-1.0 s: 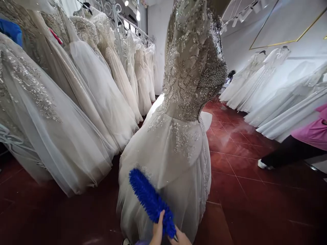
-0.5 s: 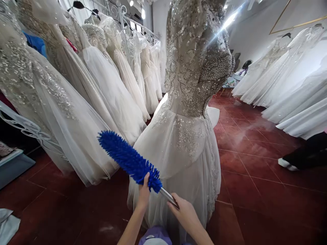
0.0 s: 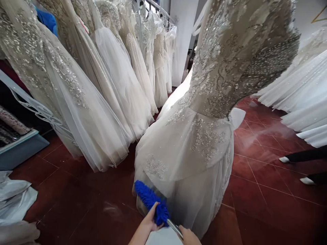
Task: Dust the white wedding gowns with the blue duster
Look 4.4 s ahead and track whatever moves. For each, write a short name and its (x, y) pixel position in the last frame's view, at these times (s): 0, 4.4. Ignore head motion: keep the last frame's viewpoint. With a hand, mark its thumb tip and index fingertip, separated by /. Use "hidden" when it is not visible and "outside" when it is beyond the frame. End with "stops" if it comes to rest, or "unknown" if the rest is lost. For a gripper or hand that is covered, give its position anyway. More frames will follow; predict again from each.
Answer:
blue microfiber duster: (156, 206) (222, 178)
left hand: (159, 202)/(162, 208) (233, 189)/(225, 183)
right hand: (177, 230)/(176, 235) (277, 213)/(264, 207)

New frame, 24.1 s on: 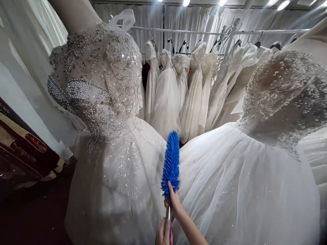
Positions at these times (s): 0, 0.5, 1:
blue microfiber duster: (171, 174) (153, 175) (167, 177)
left hand: (167, 219)/(173, 230) (149, 221)/(153, 233) (156, 217)/(157, 227)

